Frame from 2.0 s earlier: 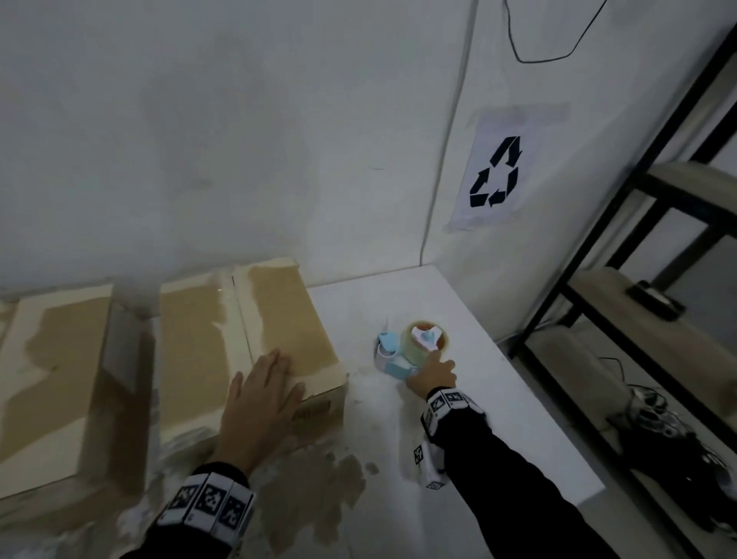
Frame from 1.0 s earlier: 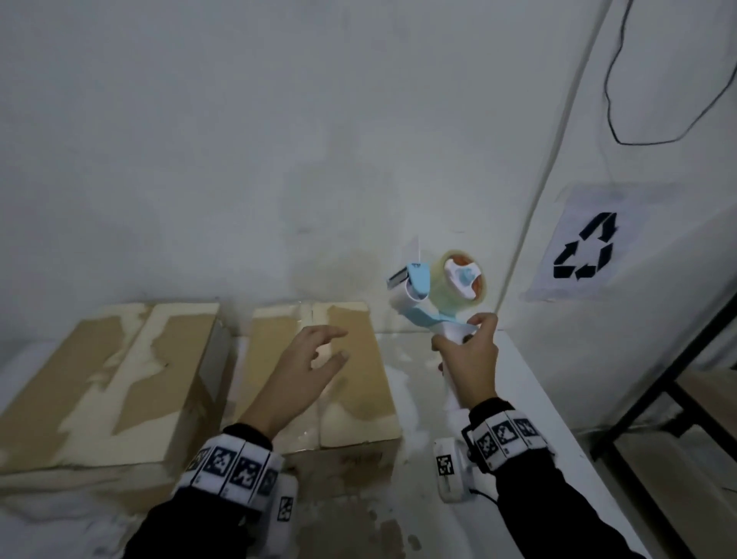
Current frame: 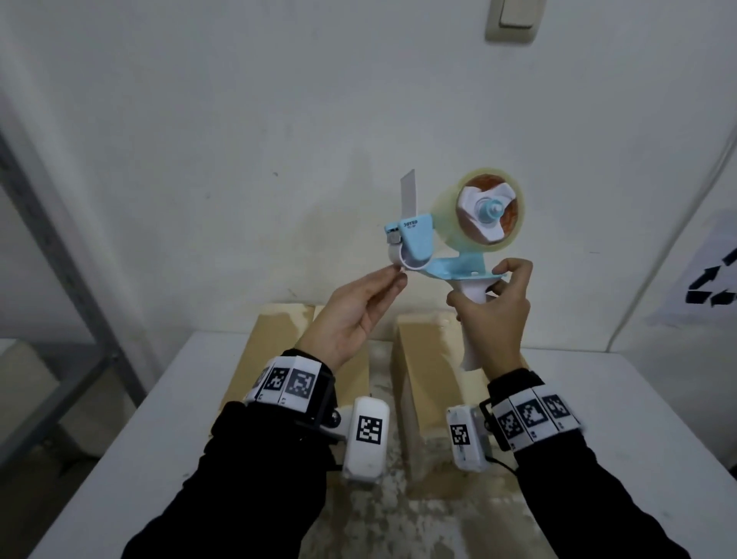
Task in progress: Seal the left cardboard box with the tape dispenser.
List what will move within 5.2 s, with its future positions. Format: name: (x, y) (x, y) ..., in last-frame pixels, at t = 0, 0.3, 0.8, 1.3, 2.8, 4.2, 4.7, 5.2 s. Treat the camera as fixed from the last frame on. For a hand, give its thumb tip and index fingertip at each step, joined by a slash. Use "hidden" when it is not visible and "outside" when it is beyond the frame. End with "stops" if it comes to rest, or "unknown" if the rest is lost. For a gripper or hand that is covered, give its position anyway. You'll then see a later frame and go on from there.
blue and white tape dispenser: (461, 240) (459, 261) (402, 284) (338, 281) (333, 289) (325, 295) stops
worn cardboard box with front label: (288, 340) (288, 340) (288, 340) (288, 340) (288, 340) (245, 320) (237, 331) (233, 341)
left hand: (389, 270)/(400, 267) (386, 302)/(391, 299) (333, 320)/(339, 312) (289, 302)/(290, 297) (314, 304)/(319, 299) (303, 328)/(314, 310) stops
right hand: (453, 295)/(494, 271) (447, 311)/(490, 273) (387, 325)/(428, 292) (325, 322)/(344, 303) (315, 321)/(327, 310) (311, 317)/(328, 313) (312, 319)/(335, 317) (309, 326)/(331, 324)

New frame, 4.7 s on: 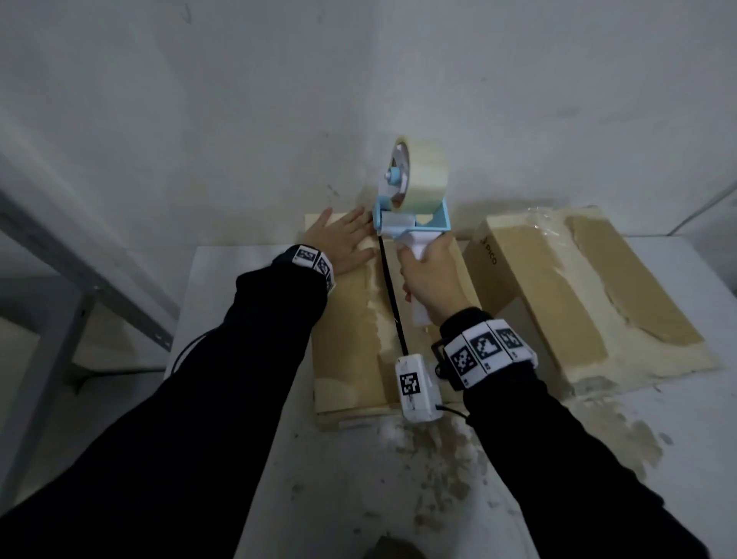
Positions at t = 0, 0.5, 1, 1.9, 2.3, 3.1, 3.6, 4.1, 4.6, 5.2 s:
blue and white tape dispenser: (413, 205) (422, 210) (416, 211) (459, 276) (467, 287) (445, 305) (501, 371) (514, 377) (527, 370) (508, 383)
worn cardboard box with front label: (386, 311) (385, 316) (393, 322) (406, 320) (403, 327) (400, 329) (412, 341) (412, 354) (423, 355) (418, 347)
left hand: (374, 248)/(375, 216) (374, 247)/(379, 220) (370, 249)/(381, 220) (374, 244)/(387, 221) (378, 249)/(387, 218) (440, 381)/(410, 301) (451, 395)/(416, 303) (453, 449)/(405, 347) (459, 438)/(414, 331) (457, 431)/(440, 343)
right hand: (403, 239)/(425, 232) (406, 252)/(428, 245) (408, 261)/(409, 258) (447, 340)/(454, 351) (451, 355)/(461, 359) (434, 372)/(442, 353) (476, 448)/(481, 450) (476, 448)/(499, 469) (498, 443)/(519, 457) (491, 456)/(497, 460)

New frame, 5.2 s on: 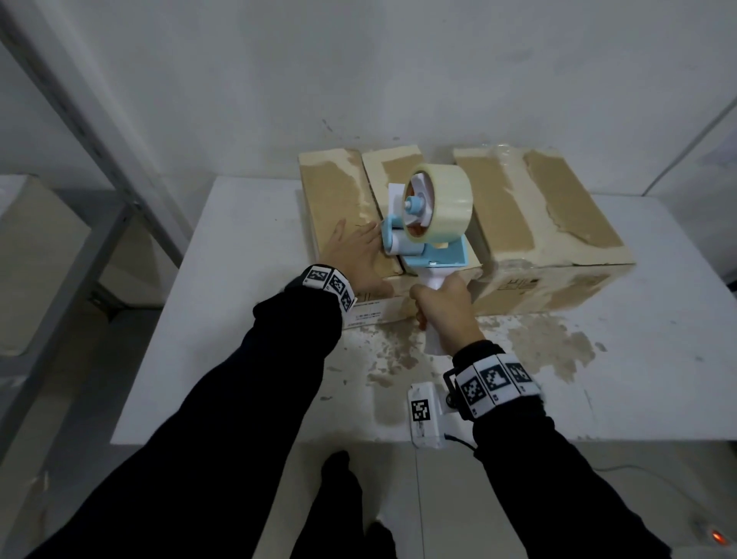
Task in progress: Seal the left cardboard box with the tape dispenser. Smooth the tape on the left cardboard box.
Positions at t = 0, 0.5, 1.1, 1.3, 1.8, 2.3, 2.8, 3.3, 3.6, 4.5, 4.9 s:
blue and white tape dispenser: (430, 231) (444, 259) (464, 315) (448, 308) (428, 348) (461, 324) (491, 323) (669, 353) (607, 351) (582, 347) (582, 347)
worn cardboard box with front label: (375, 228) (376, 225) (382, 225) (382, 223) (383, 225) (378, 224) (350, 223) stops
left hand: (399, 289)/(393, 226) (400, 290)/(393, 228) (402, 287)/(393, 228) (398, 283)/(392, 225) (382, 294)/(382, 224) (363, 285)/(372, 224) (323, 286)/(338, 226) (334, 285)/(337, 226) (333, 287)/(336, 227) (329, 264)/(322, 226) (315, 258)/(309, 227)
right hand: (416, 291)/(418, 290) (426, 316)/(432, 315) (444, 373)/(451, 378) (437, 365)/(442, 366) (455, 383)/(455, 382) (463, 383)/(467, 385) (498, 380)/(506, 359) (603, 362)/(600, 365) (554, 351)/(561, 353) (366, 230)/(362, 212) (340, 245)/(337, 219)

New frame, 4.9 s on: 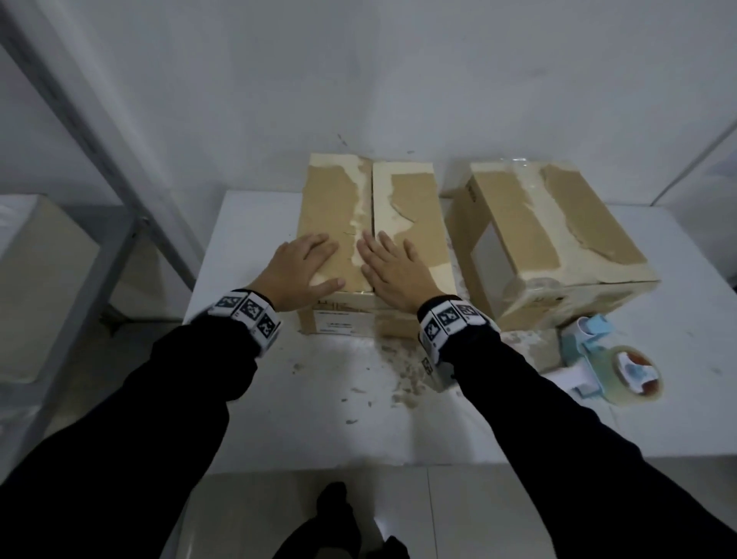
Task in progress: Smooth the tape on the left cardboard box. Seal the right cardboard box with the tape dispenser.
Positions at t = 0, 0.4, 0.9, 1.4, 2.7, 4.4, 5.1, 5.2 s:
blue and white tape dispenser: (605, 367) (605, 367) hidden hidden hidden (612, 367) (682, 298) (676, 268)
worn cardboard box with front label: (372, 240) (372, 240) (371, 218) (375, 232) (377, 252) stops
left hand: (344, 281)/(332, 247) (362, 223)/(344, 199) (358, 223)/(346, 185) (360, 200)/(354, 166) (381, 247)/(366, 214) (383, 318)/(380, 278) (486, 301)/(472, 266) (519, 291)/(500, 265)
right hand: (366, 266)/(360, 239) (363, 203)/(367, 187) (381, 178)/(389, 156) (355, 176)/(355, 159) (370, 230)/(367, 206) (546, 369)/(552, 384) (624, 381)/(635, 362) (619, 361)/(630, 340)

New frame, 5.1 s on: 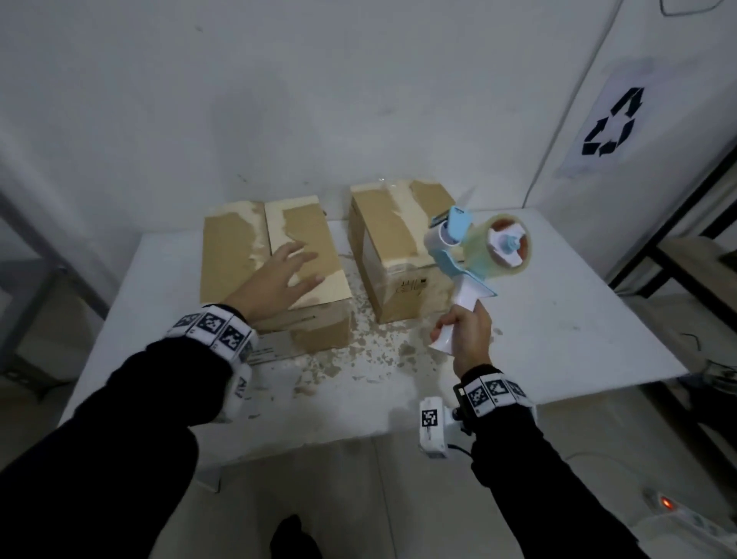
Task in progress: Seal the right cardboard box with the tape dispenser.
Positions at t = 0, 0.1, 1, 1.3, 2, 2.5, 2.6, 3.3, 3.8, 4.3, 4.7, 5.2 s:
blue and white tape dispenser: (474, 256) (457, 232) (355, 162) (335, 161) (334, 166) (331, 169) (319, 169) (277, 141) (281, 132) (285, 122) (274, 126) (260, 128)
left hand: (321, 275)/(319, 253) (336, 260)/(334, 248) (283, 186)/(293, 183) (302, 203)/(316, 195) (266, 183)/(285, 178) (266, 199)/(276, 197) (278, 211)/(282, 204) (223, 164)/(227, 158) (236, 150)/(242, 147) (239, 141)/(239, 142) (234, 156)/(235, 152) (228, 172)/(230, 170)
right hand: (444, 325)/(453, 310) (432, 308)/(438, 291) (350, 260)/(354, 238) (338, 258)/(339, 234) (338, 256)/(340, 233) (339, 250)/(341, 225) (330, 247)/(332, 218) (274, 214)/(279, 195) (280, 206)/(281, 182) (292, 189)/(292, 171) (280, 171)/(291, 168) (281, 170)/(286, 153)

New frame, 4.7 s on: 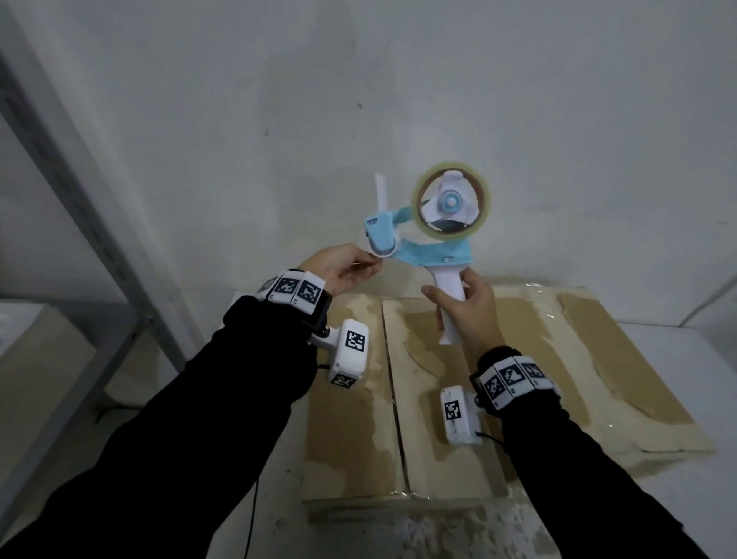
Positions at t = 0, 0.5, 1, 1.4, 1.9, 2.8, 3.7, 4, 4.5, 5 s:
blue and white tape dispenser: (431, 231) (414, 234) (411, 222) (421, 221) (383, 237) (369, 231) (454, 227) (456, 230) (464, 233) (462, 244)
left hand: (373, 259)/(376, 257) (359, 275)/(363, 275) (364, 259)/(372, 262) (353, 245)/(369, 252) (347, 279)/(341, 276) (323, 273)/(326, 271) (313, 293)/(309, 292) (311, 292)/(308, 290) (322, 287)/(313, 289) (316, 289)/(316, 293)
right hand: (427, 288)/(439, 283) (430, 288)/(439, 266) (427, 275)/(434, 271) (425, 276)/(434, 268) (411, 283)/(415, 272) (407, 268)/(412, 263) (482, 264)/(495, 265) (484, 266)/(498, 268) (491, 268)/(504, 270) (491, 280)/(502, 281)

